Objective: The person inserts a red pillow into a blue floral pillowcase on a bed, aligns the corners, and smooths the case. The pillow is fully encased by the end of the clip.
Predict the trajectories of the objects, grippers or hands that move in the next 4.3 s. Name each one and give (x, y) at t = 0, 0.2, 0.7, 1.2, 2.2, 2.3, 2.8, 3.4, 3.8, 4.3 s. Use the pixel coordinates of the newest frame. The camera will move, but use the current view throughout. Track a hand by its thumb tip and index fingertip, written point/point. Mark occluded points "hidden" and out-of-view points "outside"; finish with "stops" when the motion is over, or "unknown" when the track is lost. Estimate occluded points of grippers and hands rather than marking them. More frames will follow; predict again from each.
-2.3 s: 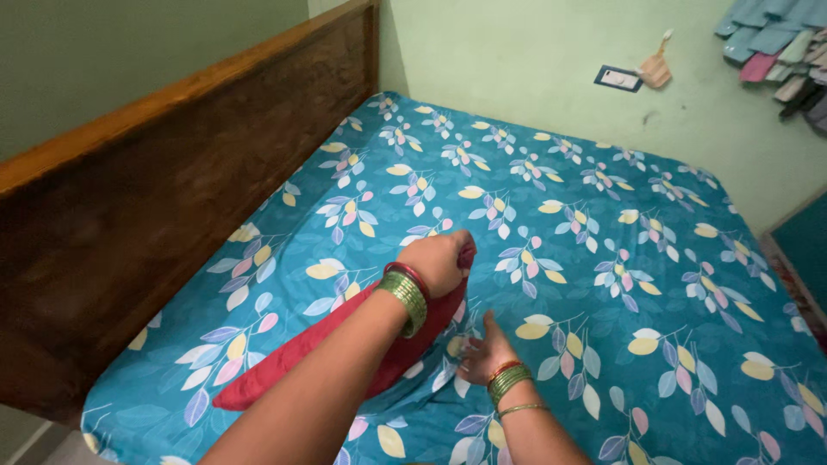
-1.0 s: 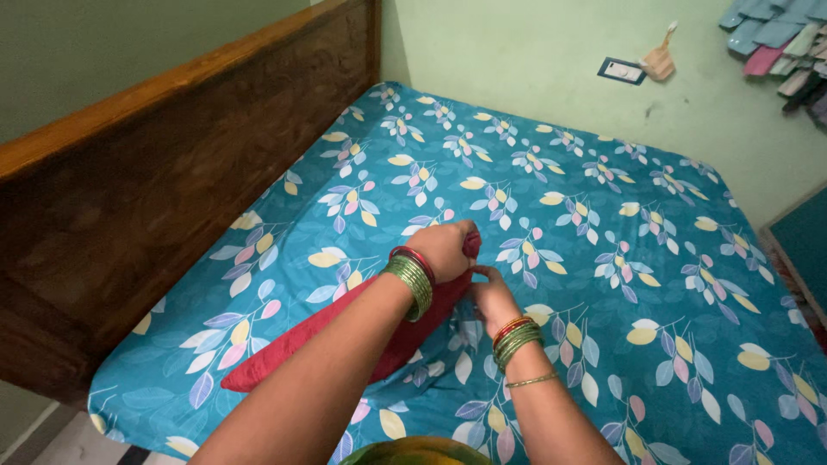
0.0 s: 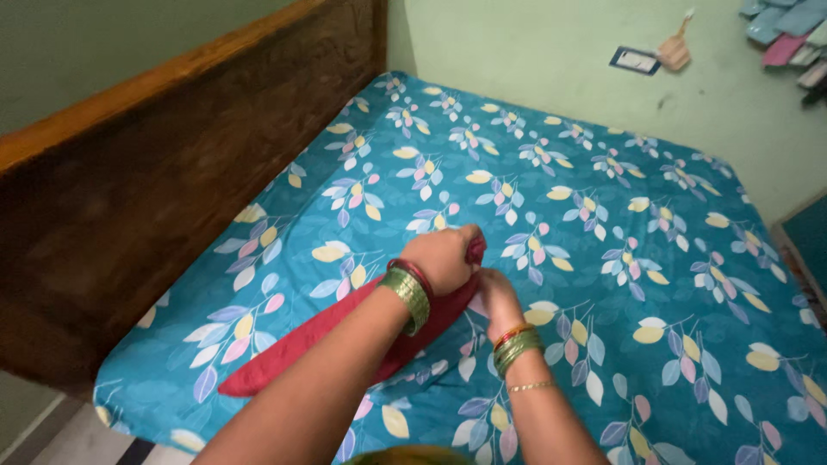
left hand: (473, 267)/(477, 249) (473, 271)/(475, 250) (478, 275)/(474, 252) (464, 269)/(467, 250) (464, 263)/(466, 246) (463, 262)/(467, 246) (465, 264)/(467, 247) (462, 258)/(466, 242) (459, 256)/(464, 240) (469, 266)/(475, 249)
right hand: (476, 272)/(465, 272) (471, 280)/(470, 275) (471, 284)/(478, 277) (462, 290)/(481, 278) (469, 283)/(464, 276) (467, 280)/(457, 278) (470, 275)/(463, 275) (473, 289)/(469, 283) (472, 305)/(472, 307) (470, 322)/(468, 320)

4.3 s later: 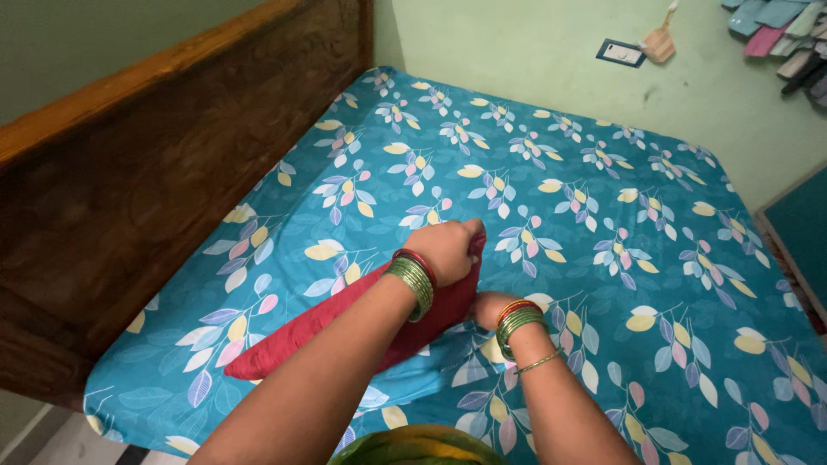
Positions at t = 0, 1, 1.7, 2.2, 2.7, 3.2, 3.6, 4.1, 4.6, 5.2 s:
red pillow: (403, 336) (402, 325) (436, 348) (461, 403) (480, 422) (466, 393) (455, 392) (471, 368) (474, 363) (427, 349)
blue floral pillowcase: (434, 372) (441, 366) (490, 369) (516, 449) outside (525, 434) (516, 421) (517, 402) (519, 403) (478, 382)
left hand: (473, 257)/(478, 239) (473, 261)/(474, 230) (490, 292)/(490, 277) (502, 357)/(507, 351) (520, 379)/(515, 368) (495, 325)/(492, 321) (490, 322)/(481, 312) (482, 289)/(476, 282) (474, 276)/(467, 273) (496, 269)/(476, 266)
right hand: (473, 312)/(471, 309) (475, 293)/(475, 286) (515, 304)/(504, 298) (492, 289)/(487, 279) (501, 293)/(496, 283) (507, 297)/(500, 289) (522, 260)/(510, 250) (492, 262)/(482, 254) (481, 282)/(478, 268) (479, 258)/(477, 258)

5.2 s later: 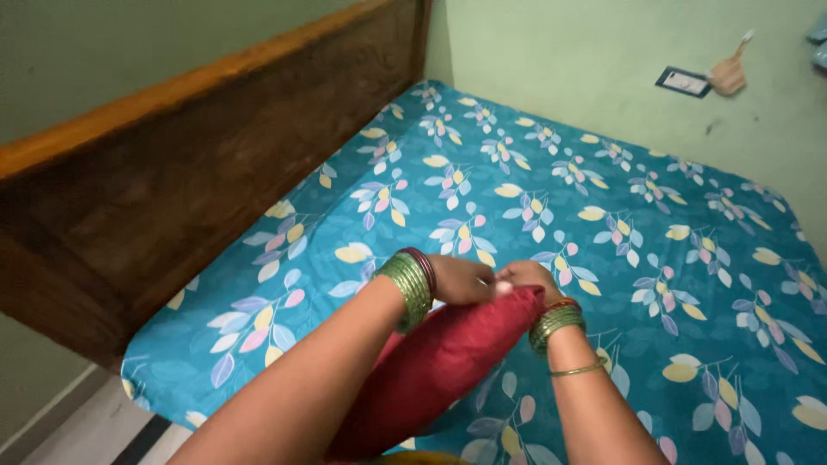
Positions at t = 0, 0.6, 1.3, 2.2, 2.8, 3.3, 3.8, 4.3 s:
red pillow: (433, 364) (447, 353) (377, 315) (379, 293) (364, 291) (351, 293) (331, 276) (319, 274)
blue floral pillowcase: (481, 407) (473, 394) (466, 385) (464, 367) (450, 366) (446, 360) (426, 351) (407, 355)
left hand: (510, 291)/(492, 286) (482, 290)/(491, 270) (485, 299)/(493, 286) (486, 309)/(484, 284) (473, 317)/(473, 290) (463, 313)/(457, 289) (456, 270)/(446, 259) (445, 308)/(439, 284)
right hand: (498, 279)/(496, 279) (505, 299)/(510, 307) (521, 291)/(511, 283) (513, 273)/(506, 261) (491, 265)/(486, 252) (479, 263)/(481, 246) (455, 256)/(460, 246) (450, 276)/(449, 285)

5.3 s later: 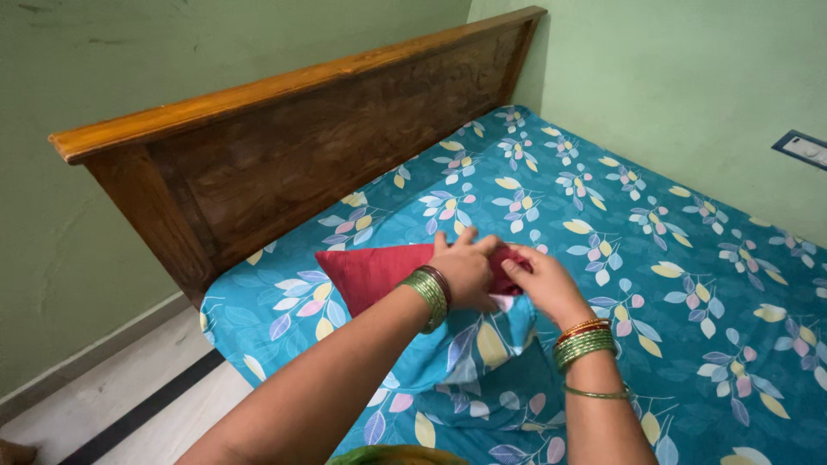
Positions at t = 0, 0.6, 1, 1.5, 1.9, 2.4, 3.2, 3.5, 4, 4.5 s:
red pillow: (401, 271) (490, 279) (556, 292) (579, 322) (617, 341) (645, 344) (584, 322) (575, 341) (570, 333) (566, 325)
blue floral pillowcase: (459, 355) (476, 355) (514, 362) (513, 371) (493, 369) (502, 361) (508, 360) (492, 361) (490, 378) (481, 355)
left hand: (490, 315)/(484, 292) (407, 323)/(402, 295) (468, 306)/(459, 284) (495, 317)/(480, 299) (492, 305)/(484, 295) (496, 297)/(482, 300) (522, 298)/(492, 293) (560, 304)/(534, 304) (567, 337)/(554, 333) (543, 297)/(531, 308)
right hand: (506, 262)/(503, 249) (590, 294)/(588, 281) (613, 237)/(605, 270) (517, 275)/(508, 272) (509, 301)/(505, 306) (491, 303)/(491, 315) (574, 300)/(575, 297) (552, 300)/(537, 277) (558, 270)/(548, 267) (575, 291)/(551, 290)

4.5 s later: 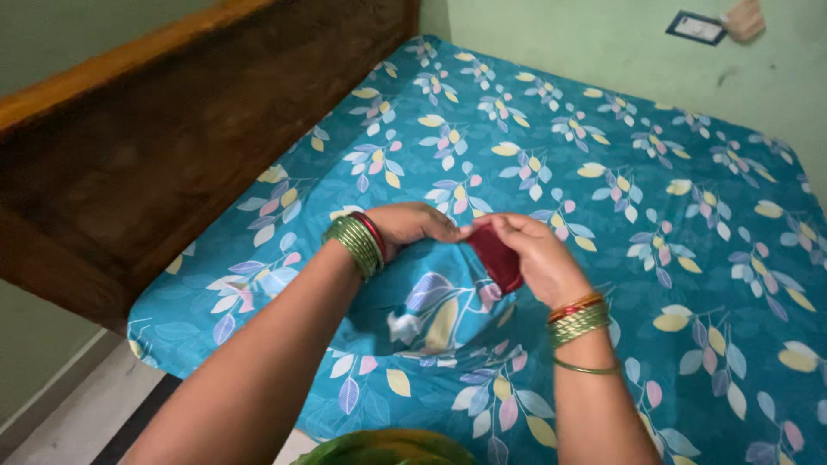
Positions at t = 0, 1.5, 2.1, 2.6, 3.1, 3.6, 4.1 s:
blue floral pillowcase: (420, 310) (411, 311) (414, 317) (412, 317) (434, 332) (438, 300) (433, 284)
left hand: (468, 237)/(461, 249) (464, 221)/(453, 233) (458, 268)/(479, 229) (453, 243)/(457, 228) (544, 267)/(539, 259) (512, 200)/(503, 191) (425, 238)/(415, 187)
right hand: (499, 222)/(477, 227) (468, 250)/(459, 261) (497, 225)/(477, 231) (478, 221)/(466, 225) (519, 213)/(500, 207) (527, 223)/(499, 220) (499, 229)/(496, 224)

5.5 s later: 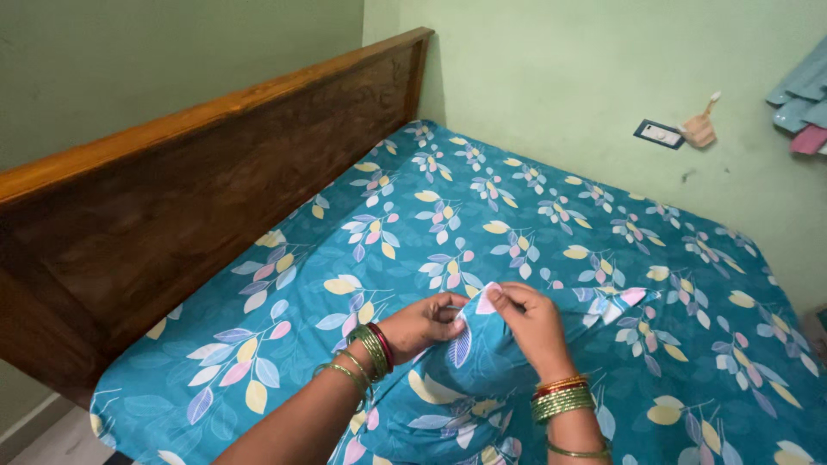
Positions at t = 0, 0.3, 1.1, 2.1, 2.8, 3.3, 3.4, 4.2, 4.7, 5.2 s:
blue floral pillowcase: (481, 375) (485, 376) (497, 351) (426, 390) (427, 365) (427, 365) (427, 365) (444, 380) (451, 325) (466, 244)
left hand: (461, 327)/(474, 313) (471, 304)/(473, 286) (463, 281)/(470, 259) (375, 347)/(362, 330) (388, 417)/(381, 357) (383, 430)/(380, 369) (383, 425)/(378, 363) (416, 310)/(405, 319) (406, 268)/(410, 280) (379, 179)/(390, 186)
right hand: (493, 291)/(491, 297) (510, 308)/(511, 294) (587, 218)/(582, 219) (481, 327)/(481, 325) (399, 400)/(438, 359) (386, 421)/(432, 380) (386, 418)/(430, 375) (527, 374)/(514, 392) (527, 312)/(519, 326) (565, 227)/(565, 221)

